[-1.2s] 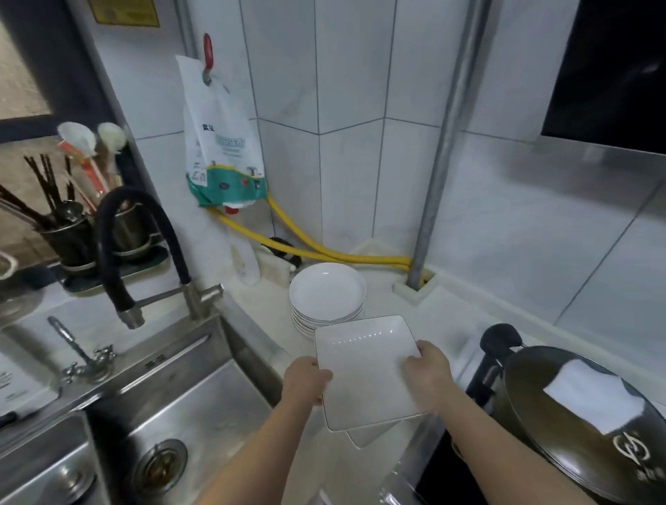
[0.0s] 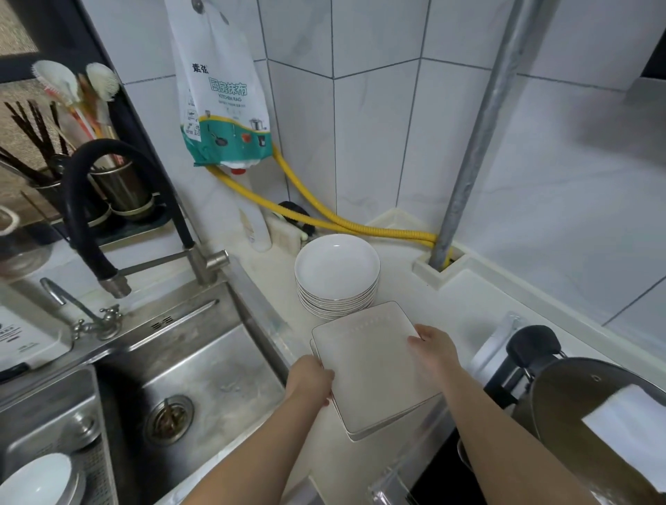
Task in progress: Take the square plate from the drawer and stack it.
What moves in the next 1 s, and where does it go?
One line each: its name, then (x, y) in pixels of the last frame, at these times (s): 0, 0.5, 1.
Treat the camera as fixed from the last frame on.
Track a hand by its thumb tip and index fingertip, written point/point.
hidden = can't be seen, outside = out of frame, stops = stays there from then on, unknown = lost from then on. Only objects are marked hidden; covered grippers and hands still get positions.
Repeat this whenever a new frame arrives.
left hand: (326, 380)/(332, 384) (317, 389)/(331, 394) (319, 380)/(318, 377)
right hand: (411, 342)/(402, 340) (416, 348)/(403, 343) (407, 350)/(411, 328)

